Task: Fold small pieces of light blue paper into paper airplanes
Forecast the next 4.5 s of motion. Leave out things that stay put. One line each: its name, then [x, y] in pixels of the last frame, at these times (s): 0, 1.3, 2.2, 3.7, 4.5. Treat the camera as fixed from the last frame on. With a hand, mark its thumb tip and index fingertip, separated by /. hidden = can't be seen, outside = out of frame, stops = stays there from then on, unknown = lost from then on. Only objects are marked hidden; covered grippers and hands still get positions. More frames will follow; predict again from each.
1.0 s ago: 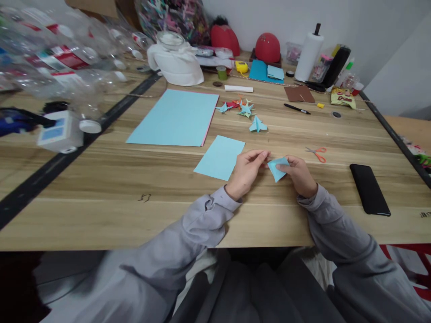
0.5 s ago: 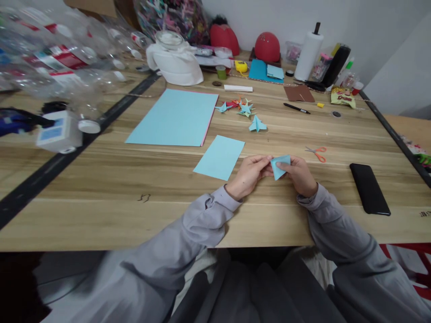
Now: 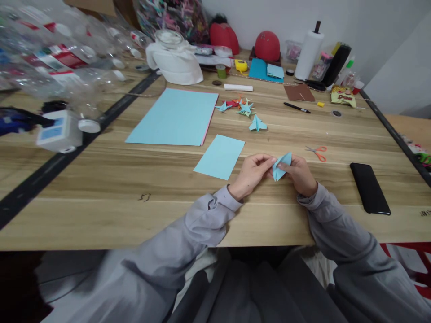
small folded light blue paper: [281, 167] [279, 168] [279, 167] [275, 180] [279, 175]
right hand: [275, 164]/[277, 166] [274, 163]/[276, 165] [275, 164]/[276, 165] [265, 179]/[275, 182] [269, 173]/[275, 175]

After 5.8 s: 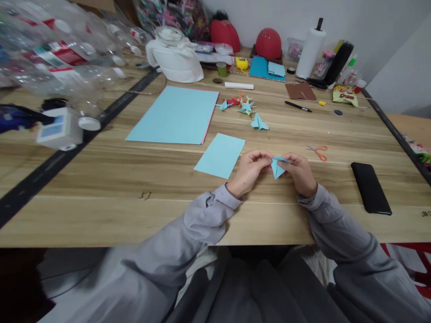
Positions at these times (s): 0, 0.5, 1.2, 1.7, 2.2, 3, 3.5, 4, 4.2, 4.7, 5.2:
small folded light blue paper: [277, 167] [274, 161] [282, 164] [287, 159] [283, 162] [287, 159] [280, 167] [275, 154] [275, 156] [274, 157] [276, 165]
left hand: [275, 160]/[272, 159] [269, 157]/[264, 156] [283, 162]/[276, 172] [283, 168]/[280, 168] [286, 164]/[283, 173] [290, 177]/[286, 175] [280, 160]/[275, 163] [275, 151]/[268, 156] [276, 152]/[268, 155] [279, 155]/[269, 158] [281, 159]/[273, 162]
right hand: [275, 163]/[278, 163] [281, 159]/[276, 155] [276, 159]/[277, 162] [283, 152]/[284, 157] [277, 157]/[279, 161] [282, 154]/[284, 160] [274, 164]/[277, 168] [289, 149]/[280, 162] [284, 153]/[280, 164] [279, 157]/[278, 165] [275, 161]/[279, 165]

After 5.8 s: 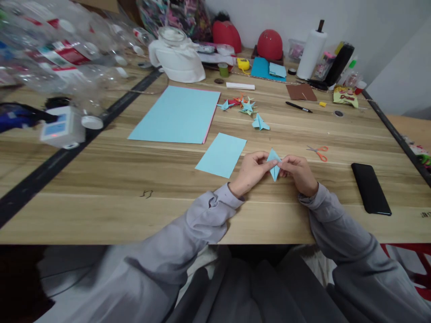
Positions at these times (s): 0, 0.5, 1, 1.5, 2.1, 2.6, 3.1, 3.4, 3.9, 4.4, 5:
left hand: [282, 161]/[276, 163] [279, 159]/[276, 161] [278, 162]/[269, 169] [274, 165]/[274, 164] [277, 160]/[269, 166] [274, 155]/[268, 161] [287, 164]/[275, 169] [283, 162]/[273, 168] [280, 156]/[272, 168] [281, 159]/[272, 169] [271, 144]/[270, 166]
right hand: [275, 163]/[280, 169] [278, 161]/[282, 168] [273, 166]/[275, 165] [271, 172]/[275, 170] [271, 172]/[273, 171] [270, 170]/[273, 171] [268, 171]/[276, 171] [269, 172]/[275, 170] [270, 168]/[273, 170] [270, 168]/[271, 173] [270, 167]/[273, 174]

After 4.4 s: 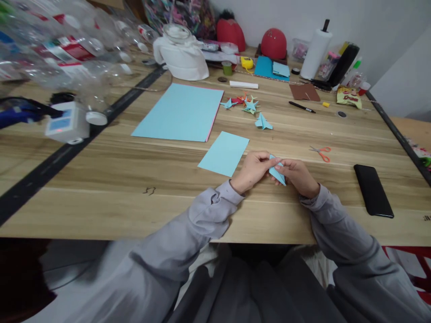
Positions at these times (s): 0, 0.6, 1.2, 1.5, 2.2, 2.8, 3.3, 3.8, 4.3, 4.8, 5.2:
small folded light blue paper: [277, 170] [276, 168] [276, 173] [275, 172] [273, 173] [273, 169] [271, 170] [275, 162] [272, 160] [278, 163] [275, 159]
left hand: [284, 159]/[275, 168] [274, 144]/[272, 166] [281, 156]/[270, 170] [272, 153]/[270, 167] [278, 153]/[272, 169] [285, 161]/[275, 167] [277, 146]/[273, 168] [284, 160]/[278, 164] [280, 155]/[274, 160] [285, 160]/[274, 170] [283, 156]/[272, 167]

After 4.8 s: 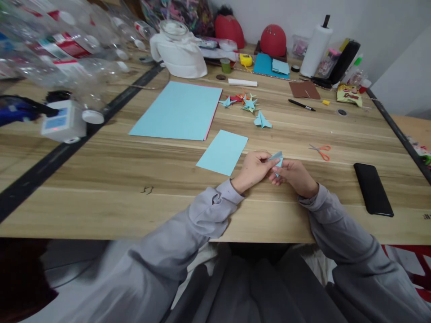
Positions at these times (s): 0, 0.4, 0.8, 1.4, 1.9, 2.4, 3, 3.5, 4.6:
small folded light blue paper: [277, 161] [274, 158] [274, 154] [279, 154] [274, 150] [270, 159] [267, 161] [269, 165] [274, 153]
left hand: [284, 159]/[273, 169] [282, 154]/[271, 166] [280, 151]/[270, 166] [283, 154]/[274, 163] [285, 157]/[275, 161] [285, 158]/[274, 169] [281, 154]/[272, 165] [275, 144]/[269, 166] [277, 155]/[274, 151]
right hand: [269, 169]/[273, 173] [272, 171]/[272, 172] [270, 168]/[272, 172] [274, 164]/[276, 170] [273, 166]/[277, 174] [269, 172]/[275, 178] [265, 176]/[275, 182] [269, 169]/[276, 180] [272, 165]/[275, 171]

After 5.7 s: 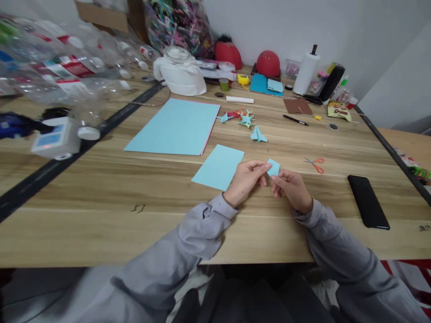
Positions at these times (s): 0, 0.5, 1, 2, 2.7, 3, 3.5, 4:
small folded light blue paper: [273, 169] [266, 175] [275, 174] [277, 179] [274, 179] [273, 181] [276, 179] [274, 174]
left hand: [276, 168]/[271, 170] [279, 172]/[268, 177] [277, 168]/[271, 173] [280, 175]/[278, 185] [275, 175]/[276, 175] [275, 175]/[276, 177] [280, 176]/[272, 178] [274, 170]/[270, 167]
right hand: [269, 178]/[274, 185] [264, 182]/[268, 190] [280, 168]/[280, 172] [281, 168]/[279, 178] [273, 175]/[275, 174] [274, 173]/[276, 175] [281, 166]/[280, 175] [276, 171]/[283, 178]

